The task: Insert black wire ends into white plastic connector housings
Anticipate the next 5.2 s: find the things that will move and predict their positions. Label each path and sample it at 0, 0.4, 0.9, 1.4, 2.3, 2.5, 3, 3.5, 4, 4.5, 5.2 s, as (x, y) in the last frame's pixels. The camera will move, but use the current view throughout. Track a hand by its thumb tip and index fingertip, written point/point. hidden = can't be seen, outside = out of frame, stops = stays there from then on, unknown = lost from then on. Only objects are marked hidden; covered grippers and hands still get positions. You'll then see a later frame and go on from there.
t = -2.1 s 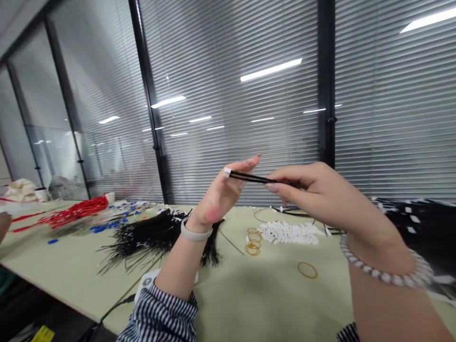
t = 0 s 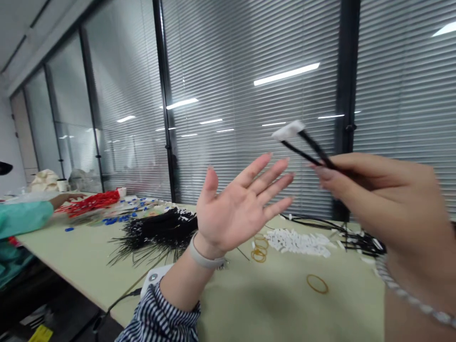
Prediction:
black wire bundle with white connector: (318, 158) (291, 252) (311, 296) (320, 309) (330, 327) (329, 325) outside outside outside outside outside
small white connector housing: hidden hidden hidden hidden hidden (279, 243) (308, 309) (300, 308) (296, 318) (291, 312) (293, 312)
left hand: (211, 166)/(272, 157) (263, 230)/(291, 248) (284, 288)/(289, 294) (294, 302)/(297, 317) (294, 308)/(293, 301) (295, 308)/(294, 304) (306, 329)/(309, 331) (309, 337)/(311, 335) (309, 339)/(310, 332) (302, 329)/outside (309, 333)/outside
right hand: (314, 177)/(308, 175) (322, 258)/(306, 246) (337, 297)/(317, 286) (329, 314)/(337, 321) (278, 251)/(277, 244) (281, 247)/(280, 243) (307, 301)/(310, 298) (302, 306)/(306, 306) (292, 304)/(293, 307) (297, 307)/(305, 318) (308, 310)/(297, 297)

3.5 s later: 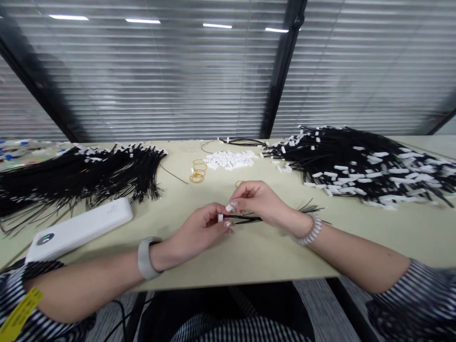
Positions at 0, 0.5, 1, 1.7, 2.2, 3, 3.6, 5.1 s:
black wire bundle with white connector: (253, 219) (244, 222) (248, 220) (259, 230) (260, 233) (255, 227) (242, 234) (239, 226)
small white connector housing: (229, 207) (225, 214) (222, 211) (223, 211) (231, 215) (230, 210) (225, 220) (219, 226)
left hand: (234, 223)/(235, 220) (234, 223)/(235, 218) (229, 219)/(233, 226) (234, 220)/(236, 224) (234, 222)/(236, 228) (231, 223)/(232, 227) (235, 224)/(237, 232) (227, 228)/(238, 217)
right hand: (230, 205)/(233, 204) (222, 207)/(224, 208) (226, 208)/(232, 212) (235, 207)/(227, 201) (237, 219)/(229, 219) (230, 204)/(227, 195) (224, 210)/(220, 208) (237, 220)/(233, 224)

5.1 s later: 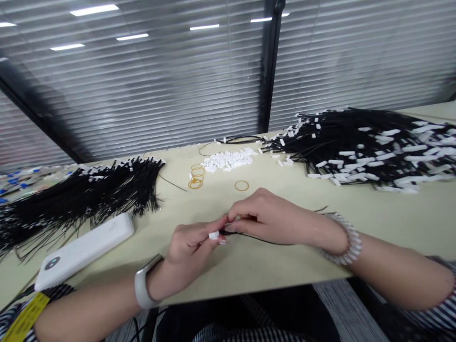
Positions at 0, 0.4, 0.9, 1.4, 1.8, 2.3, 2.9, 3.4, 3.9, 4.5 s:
black wire bundle with white connector: (235, 233) (239, 238) (241, 232) (250, 243) (241, 237) (236, 236) (250, 249) (252, 250) (262, 224) (266, 226)
small white connector housing: (214, 235) (216, 240) (214, 231) (216, 240) (215, 234) (216, 233) (218, 245) (224, 250) (215, 217) (216, 216)
left hand: (223, 236)/(233, 223) (220, 239)/(233, 222) (223, 234)/(232, 222) (221, 238)/(233, 222) (221, 236)/(231, 217) (221, 234)/(231, 217) (218, 241)/(237, 222) (223, 246)/(241, 230) (228, 224)/(230, 222) (233, 223)/(230, 227)
right hand: (232, 227)/(229, 231) (235, 230)/(228, 238) (238, 220)/(239, 224) (228, 233)/(230, 245) (229, 221)/(233, 238) (226, 224)/(218, 235) (229, 234)/(222, 249) (250, 237)/(249, 248) (260, 179)/(263, 185) (260, 179)/(270, 192)

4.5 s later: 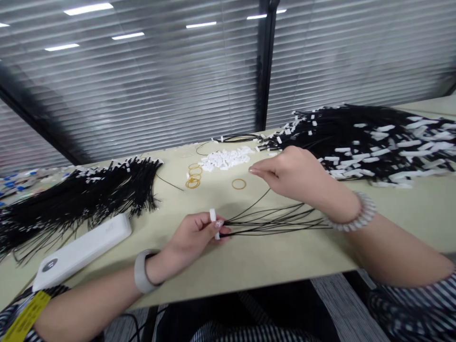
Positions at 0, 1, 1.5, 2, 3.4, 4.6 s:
black wire bundle with white connector: (262, 223) (260, 225) (262, 227) (257, 233) (260, 236) (266, 228)
left hand: (229, 221)/(227, 225) (226, 221)/(226, 225) (226, 223)/(227, 227) (226, 223)/(227, 228) (227, 224)/(228, 230) (219, 216)/(226, 218)
right hand: (256, 177)/(266, 189) (238, 182)/(232, 181) (282, 129)/(278, 121) (233, 204)/(236, 214) (230, 201)/(233, 202) (291, 137)/(278, 117)

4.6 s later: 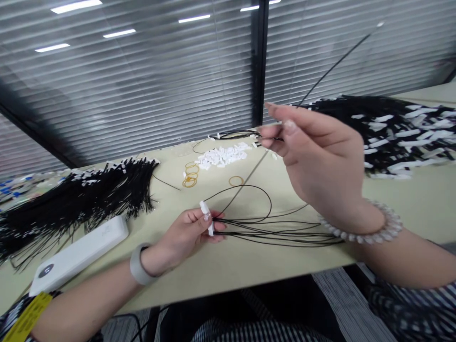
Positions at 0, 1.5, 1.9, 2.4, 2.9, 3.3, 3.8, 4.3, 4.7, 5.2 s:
black wire bundle with white connector: (262, 226) (254, 237) (254, 238) (254, 236) (253, 236) (253, 237) (255, 246) (256, 239) (256, 234) (252, 224)
small white connector housing: (204, 208) (206, 212) (207, 213) (207, 212) (207, 211) (207, 212) (210, 221) (212, 212) (213, 210) (204, 206)
left hand: (215, 215)/(223, 217) (218, 223)/(224, 227) (220, 223)/(225, 230) (221, 221)/(226, 227) (221, 220)/(225, 229) (220, 220)/(225, 228) (223, 228)/(228, 240) (222, 222)/(226, 225) (221, 219)/(219, 225) (214, 212)/(214, 220)
right hand: (284, 131)/(270, 111) (230, 194)/(247, 204) (230, 195)/(247, 206) (230, 194)/(243, 205) (233, 195)/(248, 204) (233, 200)/(242, 211) (222, 206)/(224, 216) (226, 199)/(230, 208) (227, 199)/(230, 209) (235, 188)/(245, 193)

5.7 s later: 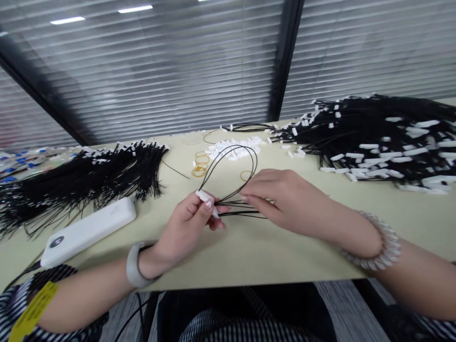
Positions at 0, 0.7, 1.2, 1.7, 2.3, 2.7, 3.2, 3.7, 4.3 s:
black wire bundle with white connector: (248, 207) (258, 215) (256, 218) (260, 232) (263, 238) (263, 244) (245, 223) stops
small white connector housing: (204, 197) (202, 197) (209, 197) (219, 209) (223, 215) (225, 221) (214, 203) stops
left hand: (218, 198)/(216, 206) (212, 202)/(216, 205) (220, 200)/(221, 209) (230, 217)/(227, 226) (236, 224)/(230, 236) (239, 228)/(231, 241) (228, 208)/(224, 218) stops
right hand: (246, 197)/(249, 207) (262, 179)/(263, 186) (292, 156)/(292, 126) (249, 196)/(245, 204) (246, 200)/(247, 209) (244, 205)/(244, 215) (247, 211)/(258, 223) (238, 208)/(240, 210) (242, 206)/(236, 207)

